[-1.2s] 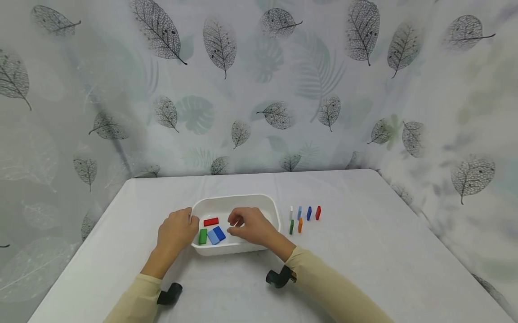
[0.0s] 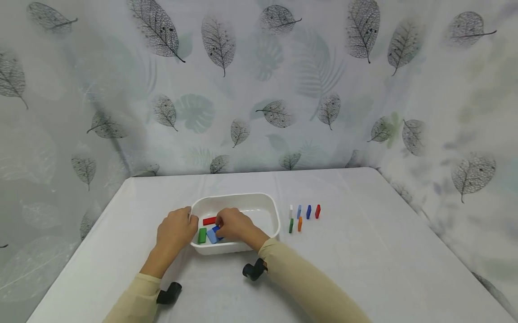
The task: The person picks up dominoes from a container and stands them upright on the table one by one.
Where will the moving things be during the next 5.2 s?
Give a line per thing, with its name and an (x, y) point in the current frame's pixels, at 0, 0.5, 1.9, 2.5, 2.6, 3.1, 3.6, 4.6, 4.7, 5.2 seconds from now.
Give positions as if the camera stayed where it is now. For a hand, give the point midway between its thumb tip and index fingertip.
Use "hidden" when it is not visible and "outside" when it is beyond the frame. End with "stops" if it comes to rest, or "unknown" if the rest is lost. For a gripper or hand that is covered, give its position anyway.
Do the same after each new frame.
dark blue domino: (217, 231) (217, 229) (218, 223) (215, 215) (215, 214) (216, 214) (220, 211) (227, 207) stops
right hand: (219, 231) (218, 230) (220, 228) (217, 218) (216, 217) (216, 216) (221, 212) (228, 207) stops

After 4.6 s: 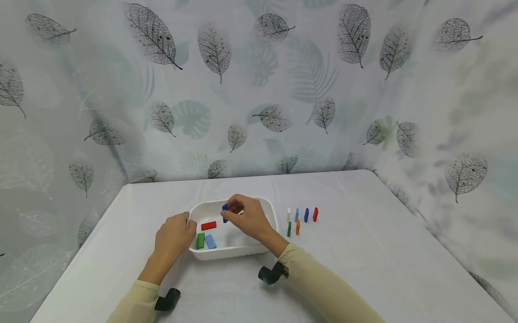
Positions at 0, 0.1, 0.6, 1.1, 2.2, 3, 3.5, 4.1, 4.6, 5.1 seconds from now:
dark blue domino: (225, 212) (225, 211) (227, 211) (233, 210) (260, 205) (282, 204) (294, 206) (304, 211) (308, 218) (308, 225)
right hand: (226, 212) (226, 211) (227, 211) (234, 209) (261, 204) (283, 202) (295, 204) (306, 210) (310, 217) (311, 225)

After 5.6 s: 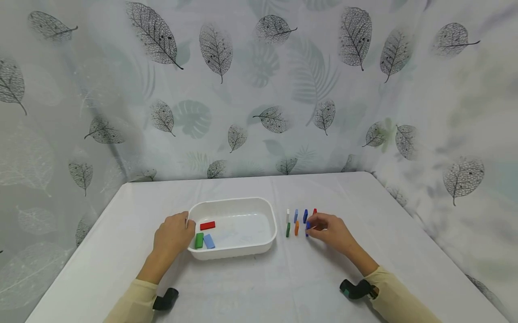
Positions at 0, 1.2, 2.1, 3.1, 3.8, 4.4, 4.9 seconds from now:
right hand: (309, 228) (310, 218) (266, 204) (223, 223) (210, 233) (207, 237) (209, 237)

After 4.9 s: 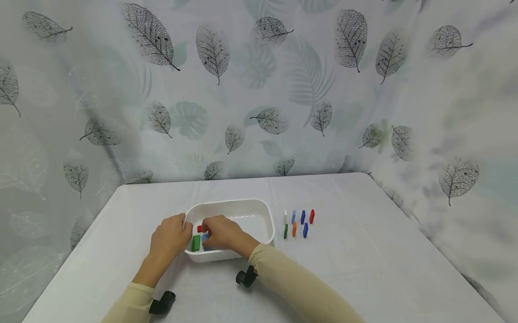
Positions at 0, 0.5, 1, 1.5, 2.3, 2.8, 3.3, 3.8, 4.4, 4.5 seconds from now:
light blue domino: (205, 240) (205, 237) (204, 236) (206, 232) (208, 223) (210, 221) (219, 215) (231, 210) (256, 202) (261, 202)
right hand: (206, 239) (208, 239) (209, 241) (210, 236) (211, 227) (211, 225) (220, 220) (232, 214) (257, 204) (262, 204)

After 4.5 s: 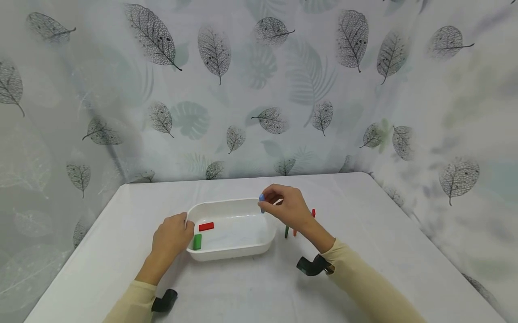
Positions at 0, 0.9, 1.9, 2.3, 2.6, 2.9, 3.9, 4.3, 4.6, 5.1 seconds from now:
light blue domino: (262, 201) (291, 203) (312, 214) (314, 220) (315, 224) (316, 226) stops
right hand: (263, 203) (291, 202) (313, 214) (316, 220) (317, 223) (317, 225) (317, 228) (318, 224) (317, 218) (304, 208)

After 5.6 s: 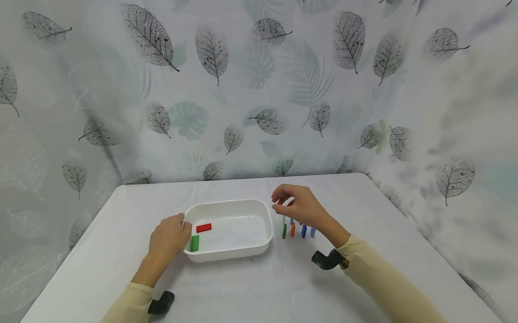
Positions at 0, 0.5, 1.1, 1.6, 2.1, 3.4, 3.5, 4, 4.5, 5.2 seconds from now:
red domino: (204, 228) (204, 228) (204, 228) (204, 228) (204, 228) (202, 229) (202, 229) (205, 226) (213, 217) (220, 213)
right hand: (275, 204) (251, 204) (227, 208) (209, 215) (200, 221) (206, 233) (205, 233) (205, 231) (213, 222) (220, 217)

